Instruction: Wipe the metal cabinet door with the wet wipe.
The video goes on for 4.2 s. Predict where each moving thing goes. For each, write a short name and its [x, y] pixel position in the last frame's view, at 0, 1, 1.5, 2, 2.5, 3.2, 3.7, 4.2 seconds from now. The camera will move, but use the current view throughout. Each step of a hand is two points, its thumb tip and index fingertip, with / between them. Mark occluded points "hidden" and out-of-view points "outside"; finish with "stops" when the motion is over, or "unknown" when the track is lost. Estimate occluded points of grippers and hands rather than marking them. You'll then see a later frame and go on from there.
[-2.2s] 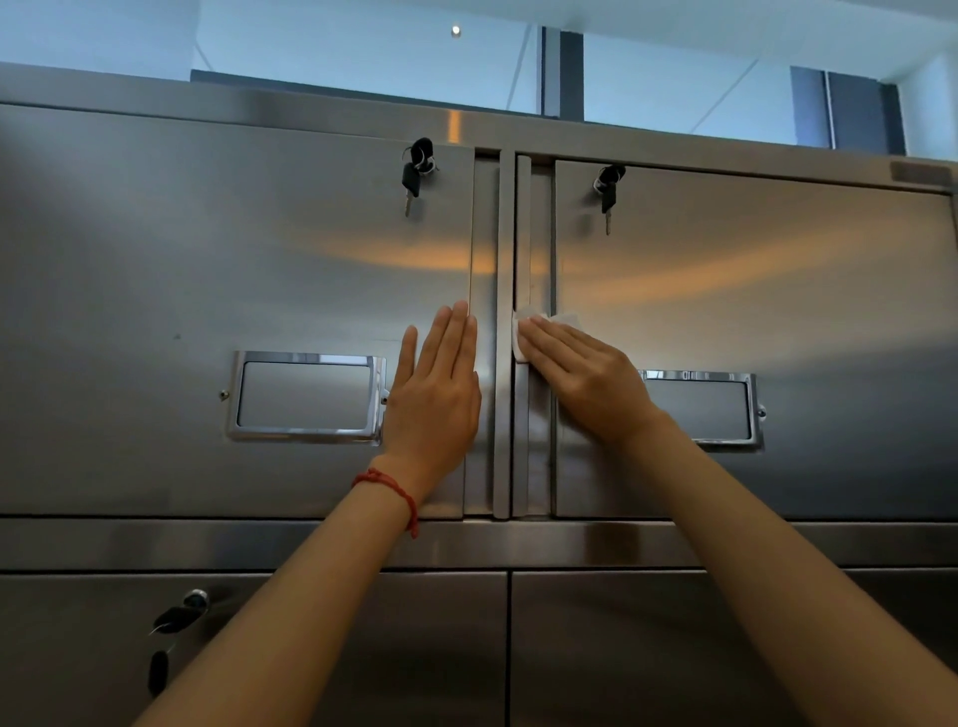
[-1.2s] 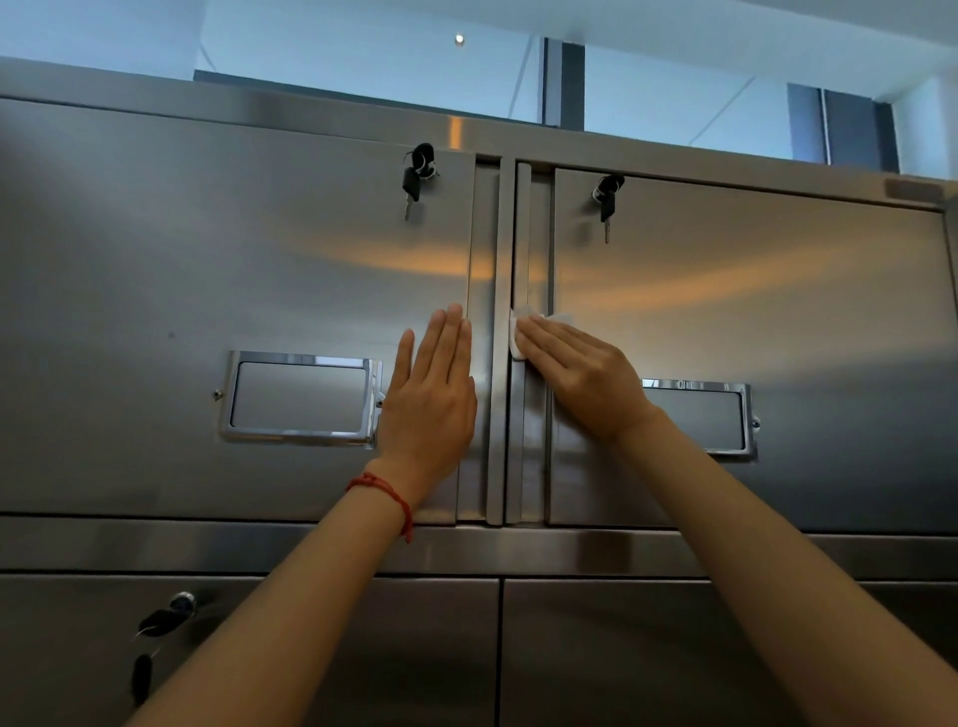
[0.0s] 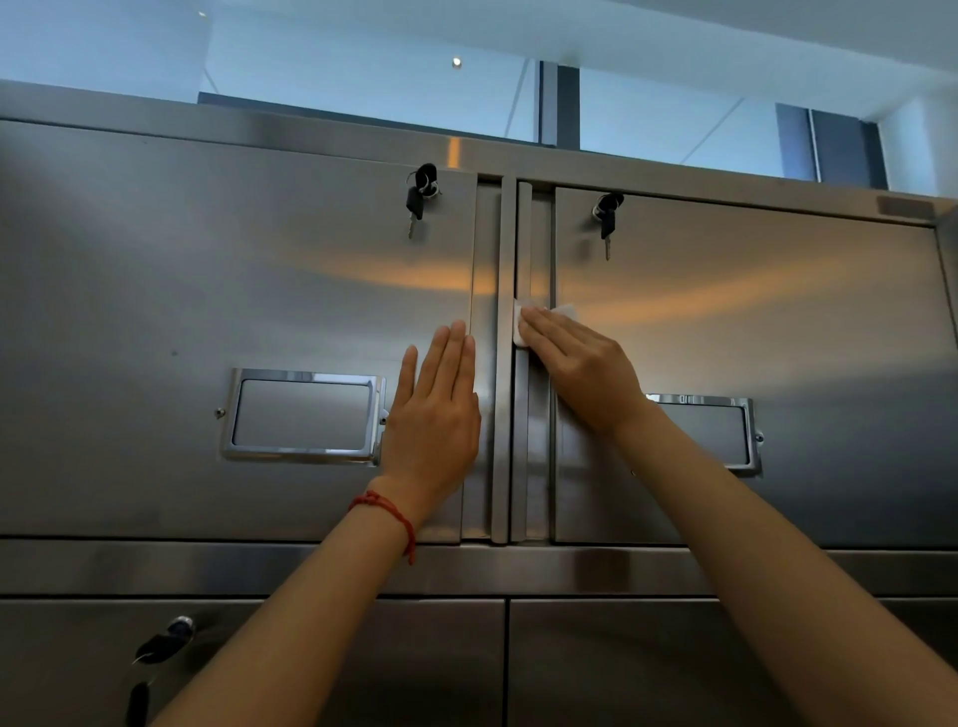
white wet wipe: [537, 321] [538, 300] [538, 305] [538, 299] [539, 286] [539, 287] [539, 281] [541, 264]
right hand: [544, 363]/[531, 323] [544, 340]/[531, 303] [540, 343]/[530, 309] [546, 335]/[531, 302] [544, 319]/[531, 286] [545, 322]/[532, 289] [543, 316]/[531, 283] [545, 296]/[532, 264]

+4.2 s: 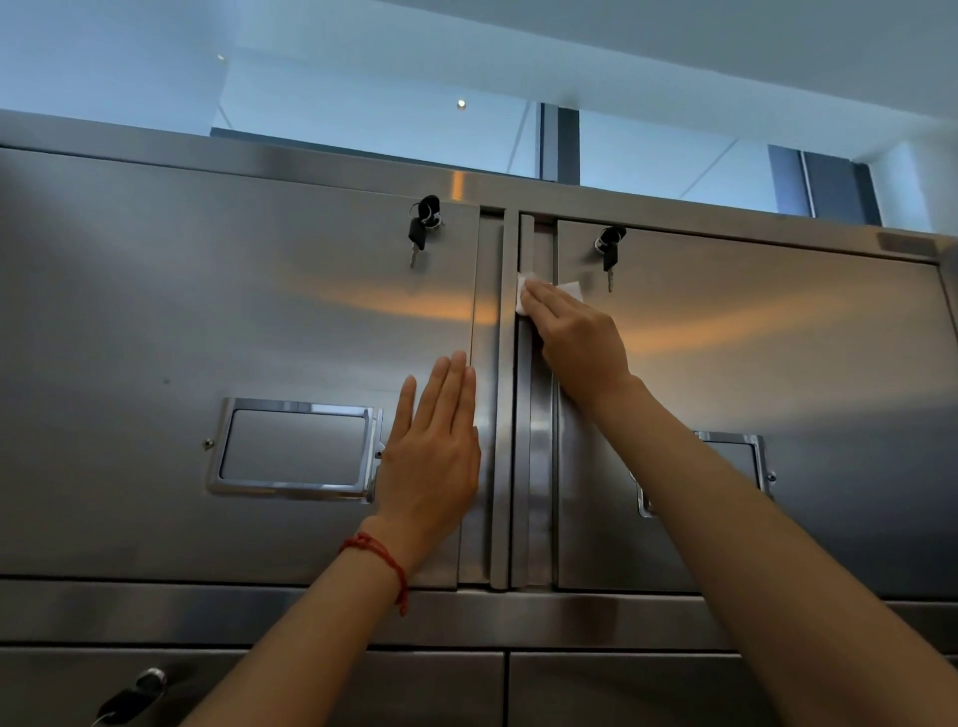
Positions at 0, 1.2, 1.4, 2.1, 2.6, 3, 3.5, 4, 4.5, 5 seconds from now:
white wet wipe: [543, 295] [543, 296] [543, 297] [542, 291] [542, 299] [543, 283] [543, 249] [543, 238] [542, 236] [542, 246]
right hand: [547, 327]/[534, 295] [541, 325]/[532, 300] [540, 327]/[532, 300] [541, 321]/[533, 294] [543, 331]/[531, 302] [553, 323]/[535, 287] [555, 273]/[533, 244] [558, 259]/[533, 234] [556, 251]/[531, 229] [553, 260]/[528, 238]

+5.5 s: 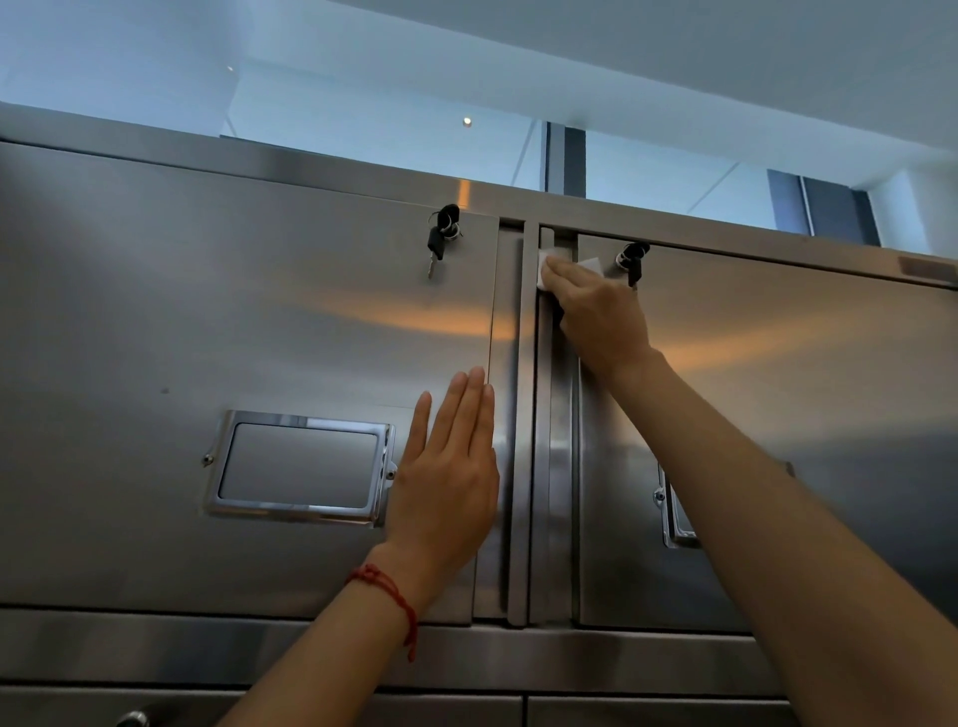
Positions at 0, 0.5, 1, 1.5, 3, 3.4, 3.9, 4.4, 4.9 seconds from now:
white wet wipe: [563, 270] [564, 270] [563, 263] [564, 313] [562, 385] [562, 391] [561, 404] [562, 424] [563, 430]
right hand: [575, 292]/[552, 270] [577, 300]/[556, 276] [576, 284]/[552, 263] [567, 343]/[554, 314] [556, 426]/[550, 385] [560, 429]/[550, 390] [562, 442]/[551, 403] [562, 464]/[549, 424] [564, 470]/[549, 430]

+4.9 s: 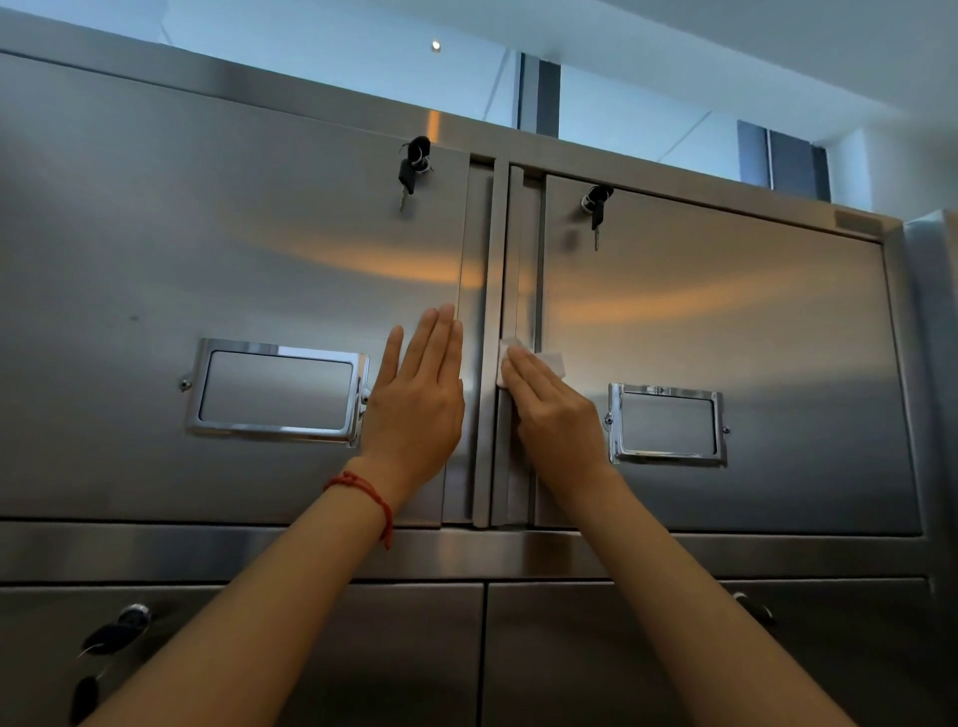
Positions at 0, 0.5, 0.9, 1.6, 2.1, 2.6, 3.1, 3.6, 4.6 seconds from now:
white wet wipe: [525, 363] [524, 374] [524, 375] [524, 405] [525, 405] [521, 420] [523, 435] [522, 441] [521, 454]
right hand: [525, 398]/[513, 362] [528, 407]/[513, 373] [519, 411]/[512, 375] [519, 442]/[508, 409] [524, 441]/[510, 407] [519, 457]/[508, 422] [523, 462]/[505, 437] [520, 478]/[507, 443] [525, 480]/[507, 456]

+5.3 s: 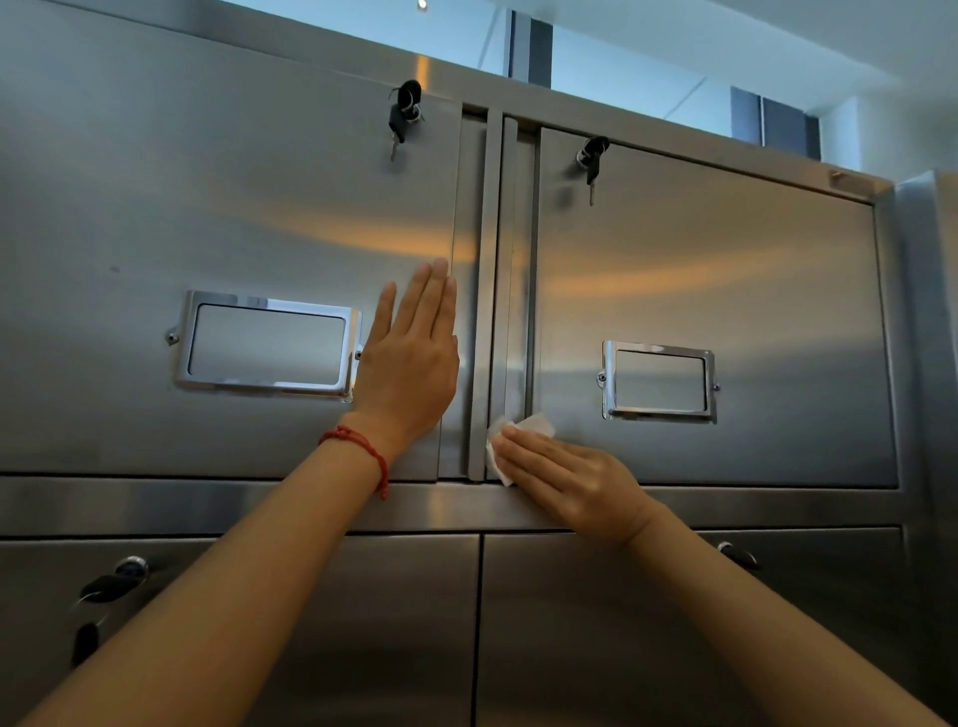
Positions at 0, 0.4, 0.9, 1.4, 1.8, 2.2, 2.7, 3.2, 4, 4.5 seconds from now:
white wet wipe: [515, 445] [515, 437] [519, 364] [519, 328] [510, 289] [496, 299] [496, 292] [496, 290] [496, 270] [497, 262]
left hand: [450, 331]/[447, 269] [451, 332]/[445, 269] [449, 333]/[446, 276] [447, 338]/[445, 279] [448, 331]/[442, 270] [444, 317]/[424, 270] stops
right hand: [518, 469]/[499, 451] [517, 459]/[498, 441] [517, 398]/[502, 367] [519, 361]/[507, 327] [505, 324]/[504, 291] [495, 319]/[484, 298] [488, 318]/[487, 294] [492, 323]/[487, 294] [488, 315]/[486, 275] [487, 310]/[487, 268]

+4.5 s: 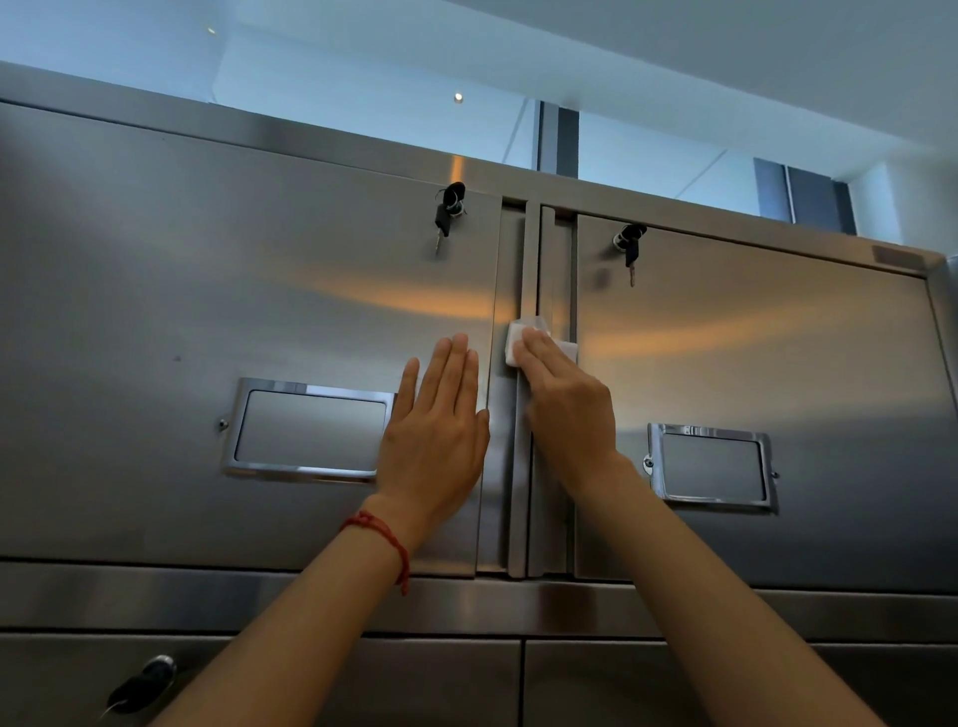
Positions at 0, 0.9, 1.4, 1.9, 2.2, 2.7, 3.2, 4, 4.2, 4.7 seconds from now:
white wet wipe: [536, 343] [536, 319] [535, 322] [535, 304] [535, 309] [537, 258] [537, 254] [538, 248] [536, 265] [535, 294]
right hand: [526, 391]/[526, 350] [525, 359]/[524, 325] [526, 361]/[525, 326] [530, 340]/[525, 308] [527, 350]/[524, 318] [534, 274]/[523, 251] [535, 269]/[522, 245] [539, 265]/[523, 238] [532, 286]/[524, 261] [529, 328]/[525, 302]

